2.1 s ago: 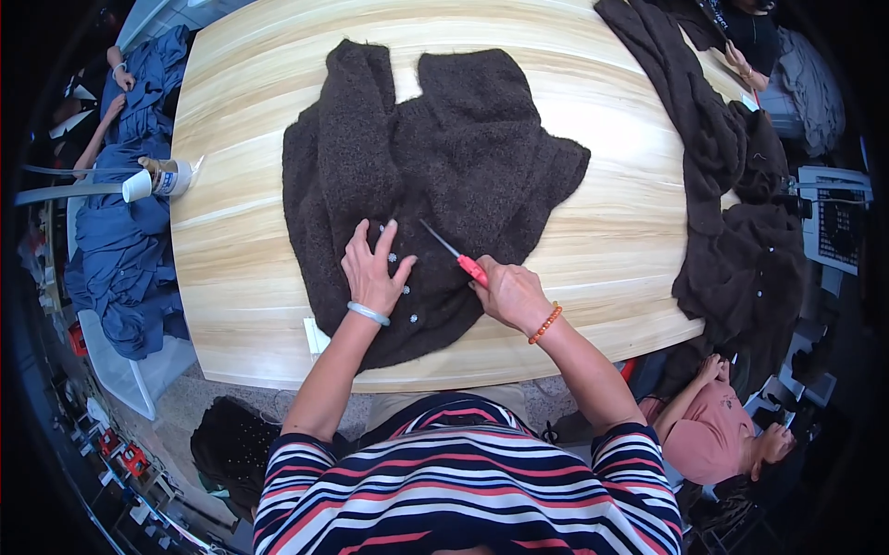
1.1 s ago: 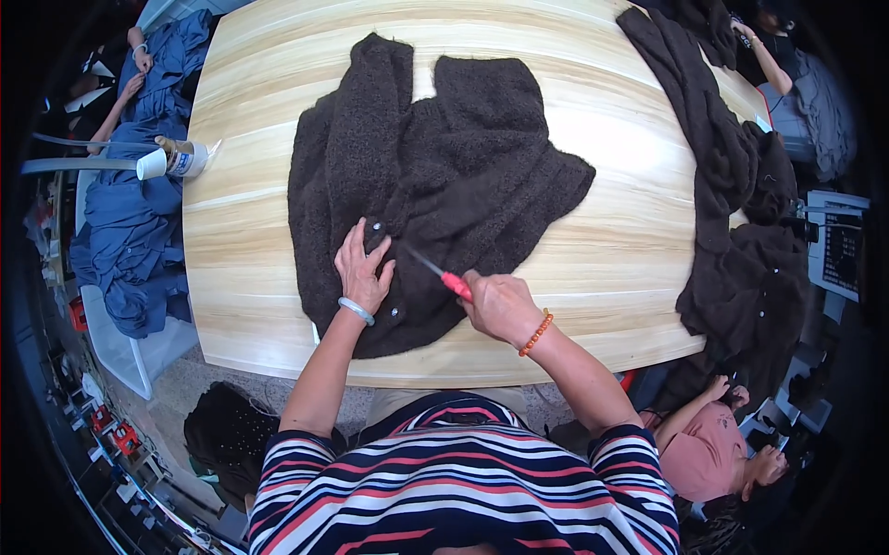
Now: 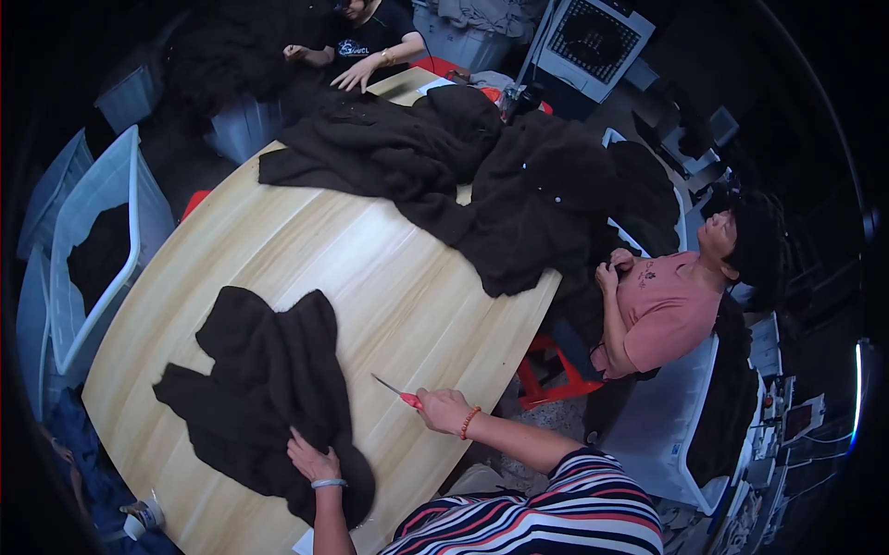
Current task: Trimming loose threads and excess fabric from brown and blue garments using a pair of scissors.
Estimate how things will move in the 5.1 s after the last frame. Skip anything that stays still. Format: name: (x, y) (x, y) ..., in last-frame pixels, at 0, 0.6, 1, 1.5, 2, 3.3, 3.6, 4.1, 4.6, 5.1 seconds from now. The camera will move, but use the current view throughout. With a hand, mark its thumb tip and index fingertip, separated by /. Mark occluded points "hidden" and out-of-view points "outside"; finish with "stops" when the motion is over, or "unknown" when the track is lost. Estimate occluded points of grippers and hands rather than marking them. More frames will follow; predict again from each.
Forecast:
red air blow gun: (410, 400) (489, 319) (539, 263) (585, 206) (494, 287) (356, 231) (379, 250) (340, 411) (276, 459) (263, 472)
brown buttoned cardigan: (271, 395) (450, 327) (590, 125) (569, 153) stops
brown knit garments: (368, 153) (368, 153) (368, 153) (368, 153) (368, 153) (331, 210) (325, 215) stops
left hand: (329, 449)/(289, 428) (490, 330)/(467, 279) (618, 130)/(571, 96) (422, 336)/(411, 331) (356, 396)/(326, 383) (367, 380)/(336, 364) (375, 379)/(344, 361) (309, 510)/(274, 503) (285, 531)/(258, 530) (285, 531)/(258, 530)
right hand: (419, 409)/(425, 400) (478, 365)/(474, 343) (606, 166)/(603, 159) (576, 207)/(583, 208) (493, 293)/(491, 275) (365, 243)/(356, 218) (378, 266)/(378, 238) (346, 429)/(364, 423) (291, 475)/(294, 467) (278, 487)/(283, 482)

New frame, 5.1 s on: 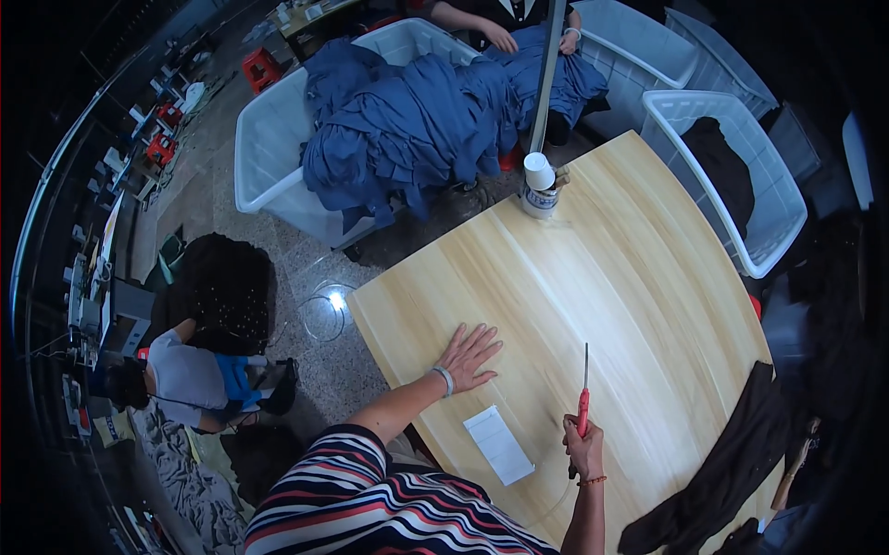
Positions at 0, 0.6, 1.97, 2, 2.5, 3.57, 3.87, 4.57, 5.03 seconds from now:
red air blow gun: (583, 408) (506, 221) (441, 121) (429, 122) (308, 128) hidden hidden (507, 518) (556, 484)
bundle of blue shirts: (364, 153) (364, 153) (379, 141) (377, 143) (338, 125) (273, 110) (468, 354) (555, 407) (548, 395)
left hand: (493, 375)/(500, 342) (406, 215)/(389, 203) (365, 146)/(388, 156) (365, 149)/(385, 157) (293, 144)/(324, 143) (230, 165)/(269, 172) (197, 323)/(230, 338) (437, 333)/(465, 316) (451, 330)/(476, 285)
right hand: (567, 421)/(564, 420) (489, 236)/(492, 235) (424, 129)/(427, 134) (412, 132)/(415, 136) (309, 143)/(318, 139) (303, 253)/(292, 233) (493, 393)/(507, 343) (499, 536)/(504, 538) (545, 501)/(547, 494)

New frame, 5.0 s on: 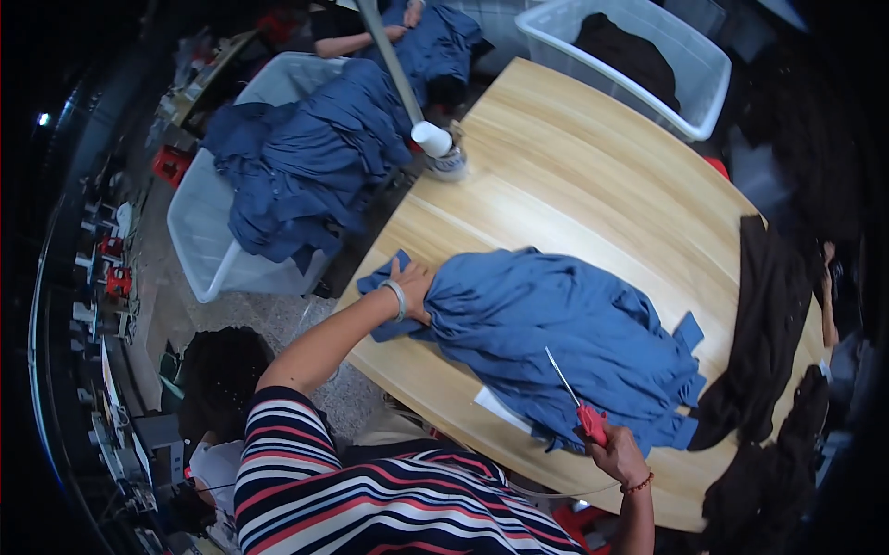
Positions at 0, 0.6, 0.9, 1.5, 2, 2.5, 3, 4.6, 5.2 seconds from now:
red air blow gun: (590, 420) (486, 309) (505, 278) (495, 283) (513, 277) (519, 263) (481, 263) hidden (612, 437)
bundle of blue shirts: (542, 340) (521, 318) (521, 318) (521, 318) (521, 318) (521, 318) (521, 318) hidden hidden
bundle of blue shirts: (320, 153) (320, 153) (320, 153) (336, 152) (335, 142) (326, 65) (233, 87) (571, 353) (529, 337)
left hand: (426, 320)/(431, 268) (327, 200)/(307, 166) (374, 133)/(393, 114) (394, 120)/(404, 107) (397, 101)/(398, 99) (287, 66)/(278, 58) (163, 96)/(172, 86) (392, 282)/(438, 279) (429, 283)/(397, 243)
right hand: (587, 442)/(587, 434) (480, 328)/(480, 321) (486, 292)/(489, 285) (480, 292)/(481, 290) (489, 282)/(491, 285) (498, 268)/(496, 270) (462, 271)/(464, 271) (614, 459)/(628, 446) (599, 465)/(588, 440)

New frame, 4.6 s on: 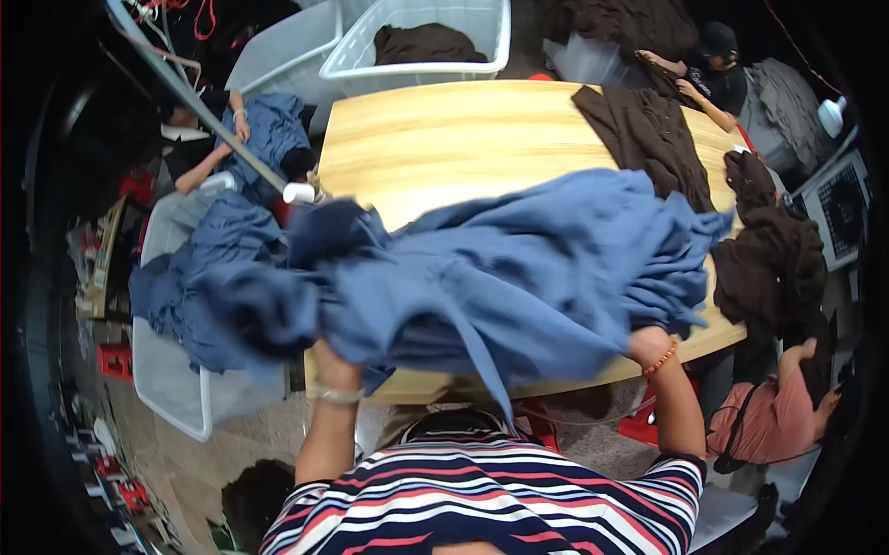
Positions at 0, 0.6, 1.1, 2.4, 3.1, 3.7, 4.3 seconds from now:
red air blow gun: hidden (558, 301) (470, 276) (443, 269) (678, 137) (547, 252) (557, 241)
bundle of blue shirts: (486, 277) (453, 295) (450, 311) (450, 311) (450, 311) hidden hidden
bundle of blue shirts: (215, 257) (215, 257) (215, 257) (104, 186) (438, 179) (462, 302) (459, 296)
left hand: (310, 305)/(337, 281) (351, 307)/(311, 296) (258, 236)/(260, 213) unknown
right hand: (590, 324)/(593, 307) (568, 327)/(543, 318) (463, 304)/(464, 282) (440, 303)/(440, 282) (654, 194)/(645, 152) (554, 294)/(561, 261) (561, 274)/(561, 262)

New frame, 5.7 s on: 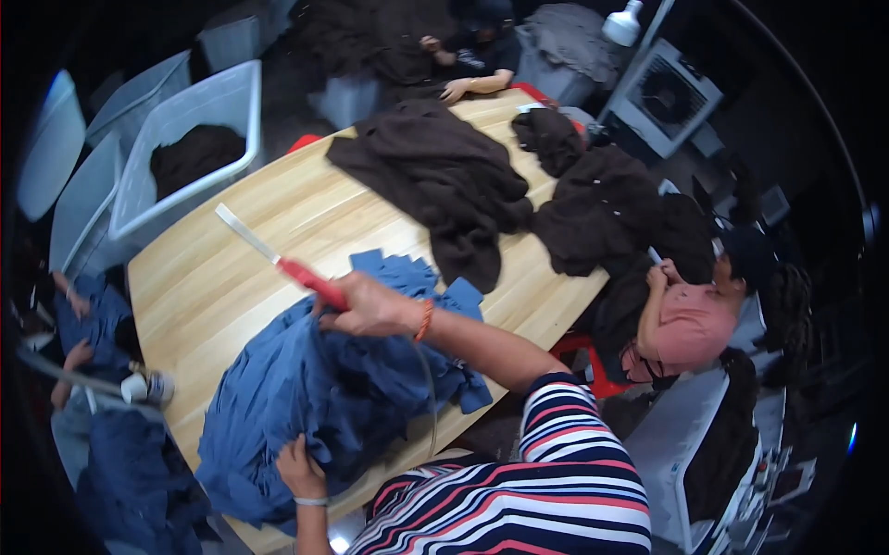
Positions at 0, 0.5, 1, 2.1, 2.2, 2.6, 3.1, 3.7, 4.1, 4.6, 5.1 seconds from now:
red air blow gun: (313, 283) (337, 335) (414, 355) (376, 409) (347, 420) (406, 423) (362, 219) (361, 407) (328, 458) (341, 413) (302, 443)
blue collared shirt: (313, 382) (311, 386) (309, 392) (314, 385) (311, 384) (311, 388) (284, 252) stops
blue collared shirt: hidden hidden hidden hidden hidden hidden (240, 412) (258, 397) (257, 399) (244, 416) (246, 420)
left hand: (306, 453)/(298, 435) (277, 433)/(265, 416) (342, 422)/(336, 420) (308, 417)/(312, 416) (310, 418)/(314, 416) (291, 427)/(289, 419) (123, 284)/(125, 284) (299, 465)/(284, 455) (299, 476)/(287, 463) (264, 448)/(270, 448) (270, 452)/(278, 454)
right hand: (329, 322)/(325, 312) (355, 350)/(359, 335) (426, 361)/(409, 347) (391, 411)/(386, 398) (367, 419)/(364, 405) (418, 419)/(413, 408) (375, 233)/(369, 224) (376, 395)/(353, 394) (344, 449)/(331, 441) (350, 420)/(337, 409) (315, 445)/(309, 432)

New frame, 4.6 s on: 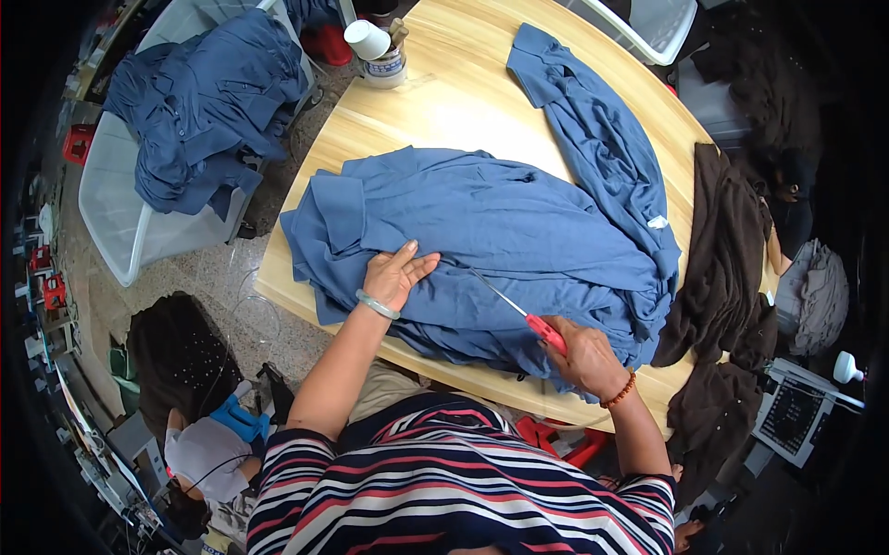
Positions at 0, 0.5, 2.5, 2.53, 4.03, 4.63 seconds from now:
red air blow gun: (543, 330) (476, 303) (595, 321) (595, 321) (566, 311) (504, 319)
blue collared shirt: (479, 229) (466, 227) (554, 243) (555, 234) (556, 226) (539, 230)
left hand: (413, 244)/(418, 250) (410, 250)/(415, 261) (458, 168)/(471, 163) (453, 142)/(465, 137) (473, 241)/(463, 222) (447, 241)/(451, 233)
right hand: (545, 345)/(543, 322) (490, 323)/(495, 303) (589, 331)/(592, 306) (588, 331)/(592, 306) (563, 329)/(567, 304) (515, 337)/(519, 320)

